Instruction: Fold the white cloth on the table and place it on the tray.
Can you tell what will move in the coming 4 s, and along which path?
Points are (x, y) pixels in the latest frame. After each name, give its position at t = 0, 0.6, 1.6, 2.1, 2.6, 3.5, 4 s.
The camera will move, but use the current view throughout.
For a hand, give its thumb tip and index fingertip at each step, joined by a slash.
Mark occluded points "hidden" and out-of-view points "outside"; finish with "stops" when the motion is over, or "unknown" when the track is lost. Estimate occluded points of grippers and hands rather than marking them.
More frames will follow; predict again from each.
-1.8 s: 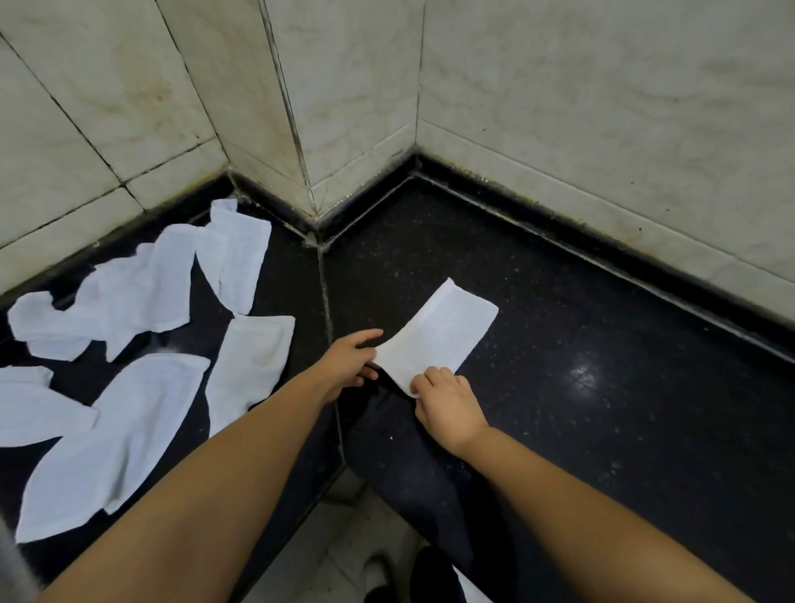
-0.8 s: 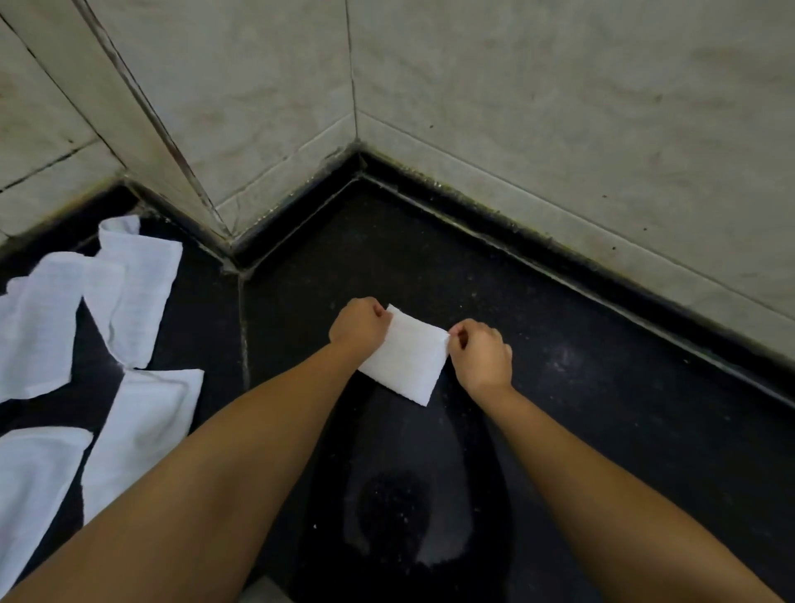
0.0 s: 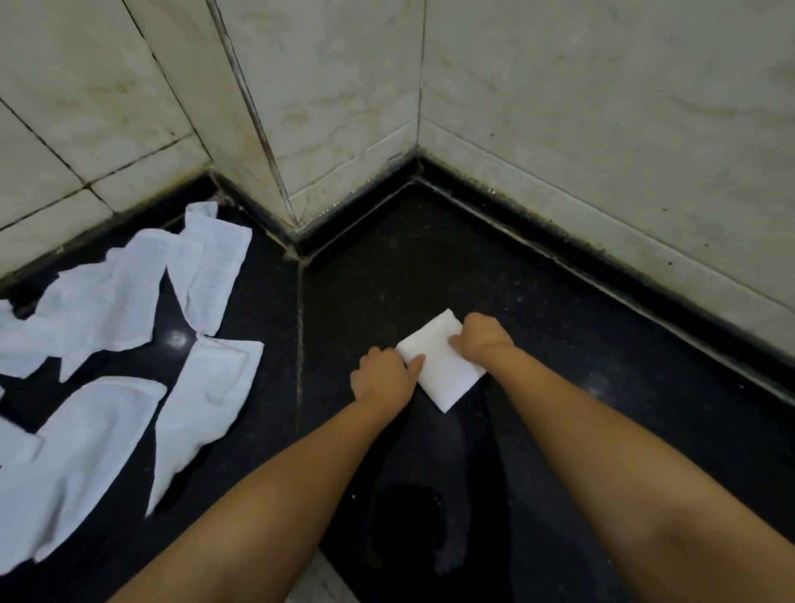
white cloth: (442, 359) (474, 346) hidden hidden hidden hidden hidden
left hand: (417, 352)/(392, 359) (451, 318)/(450, 304) unknown
right hand: (453, 334)/(464, 334) (496, 337)/(486, 337) unknown

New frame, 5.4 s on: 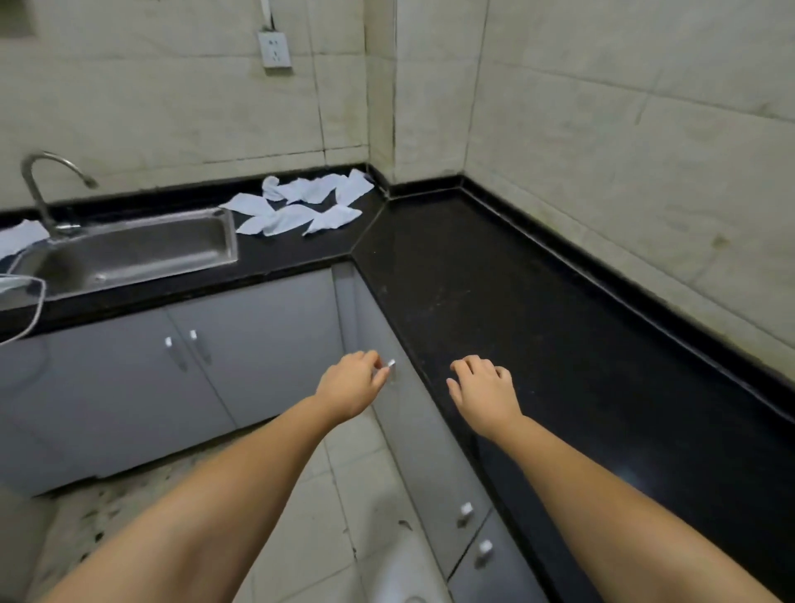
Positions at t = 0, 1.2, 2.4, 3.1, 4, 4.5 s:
white cloth: (334, 219) (334, 219) (327, 200) (369, 186) (410, 192) (400, 228)
left hand: (386, 367)/(377, 372) (308, 228)/(307, 229) (337, 162)/(340, 159) (361, 170)/(359, 176) (380, 178)/(383, 182) (377, 211)/(374, 214)
right hand: (449, 377)/(452, 366) (327, 225)/(332, 224) (340, 166)/(340, 168) (385, 148)/(382, 147) (437, 185)/(433, 185) (427, 220)/(423, 221)

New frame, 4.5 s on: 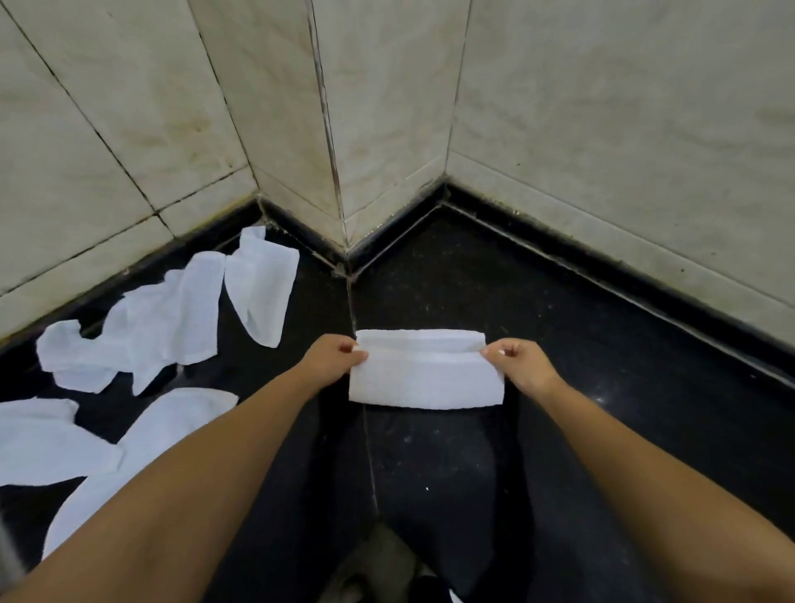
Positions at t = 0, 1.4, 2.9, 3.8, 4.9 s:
white cloth: (425, 370) (417, 368) (440, 365) (563, 430) hidden
left hand: (365, 353)/(362, 363) (348, 359)/(359, 354) (413, 353)/(399, 355) (559, 390)/(559, 394) unknown
right hand: (483, 351)/(480, 360) (376, 410)/(379, 411) (454, 341)/(461, 339) (637, 427)/(603, 424) unknown

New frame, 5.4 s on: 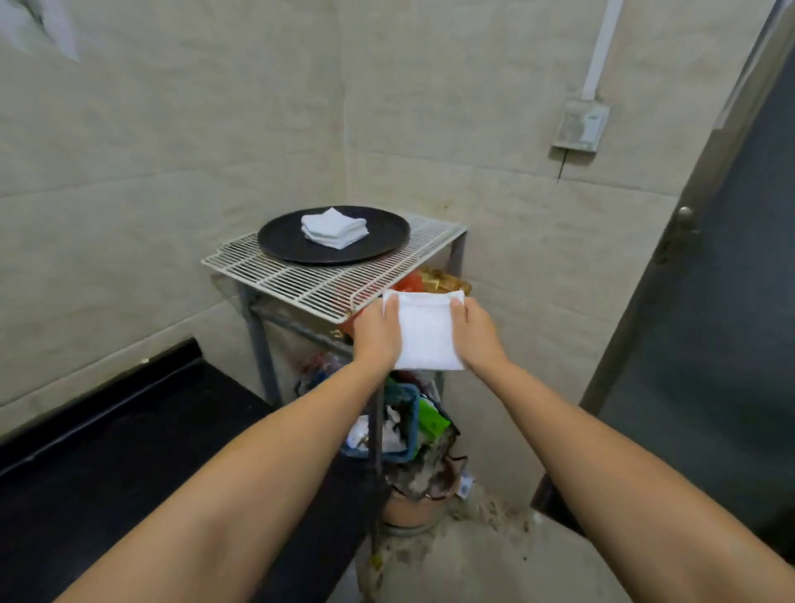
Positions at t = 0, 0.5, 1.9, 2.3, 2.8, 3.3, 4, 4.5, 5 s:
white cloth: (424, 331) (357, 226) (314, 229) (314, 229) hidden hidden hidden hidden hidden
left hand: (391, 293)/(393, 314) (331, 196)/(336, 212) (266, 199)/(271, 214) (108, 387)/(91, 418) unknown
right hand: (457, 300)/(450, 316) (377, 194)/(377, 211) (307, 174)/(319, 188) (134, 342)/(134, 346) outside unknown

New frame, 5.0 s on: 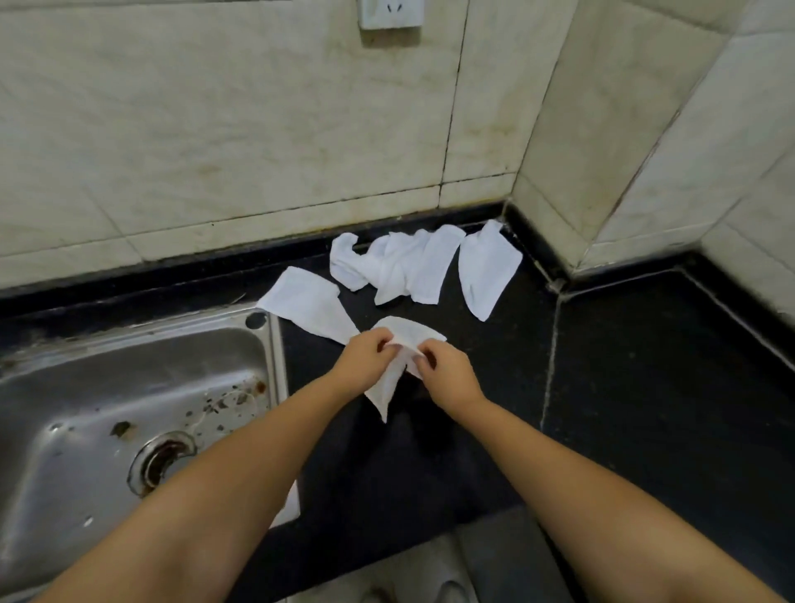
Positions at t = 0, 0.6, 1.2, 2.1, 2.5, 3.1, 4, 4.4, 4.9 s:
white cloth: (397, 357) (528, 315) (487, 386) (470, 397) (478, 402) (488, 396) (505, 392) (497, 392) (576, 392)
left hand: (395, 343)/(387, 355) (468, 261)/(467, 279) (427, 376)/(431, 382) (407, 370)/(404, 359) (409, 392)/(409, 382) (420, 376)/(438, 373) (477, 340)/(472, 342) (471, 374)/(468, 379) (555, 370)/(567, 368)
right hand: (419, 355)/(419, 365) (613, 263)/(605, 262) (564, 386)/(556, 389) (527, 369)/(530, 360) (413, 452)/(417, 435) (456, 431)/(457, 435) (547, 373)/(548, 373) (517, 379)/(521, 376) (602, 399)/(586, 379)

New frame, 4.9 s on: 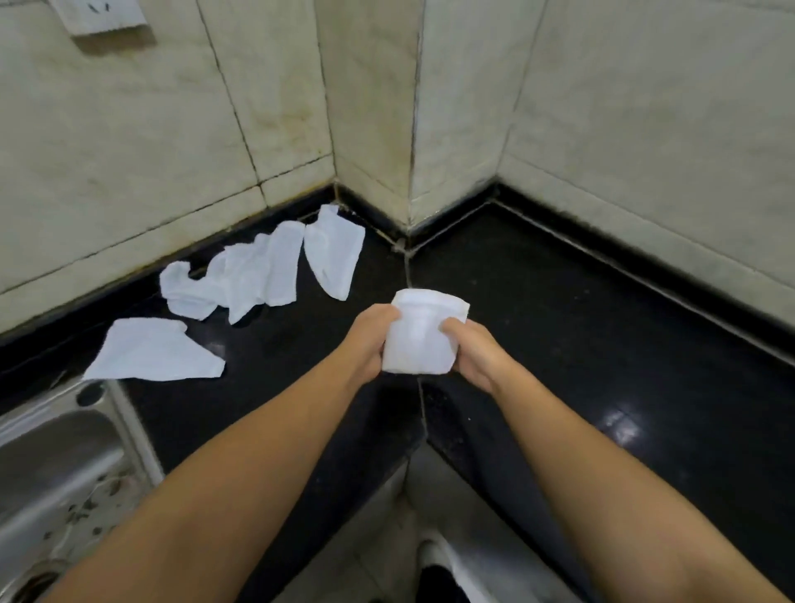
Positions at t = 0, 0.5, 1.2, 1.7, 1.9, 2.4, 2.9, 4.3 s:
white cloth: (422, 332) (692, 537) hidden hidden hidden hidden hidden hidden
left hand: (396, 321)/(408, 315) (663, 482)/(681, 486) unknown
right hand: (440, 329)/(427, 318) outside/(736, 528) unknown

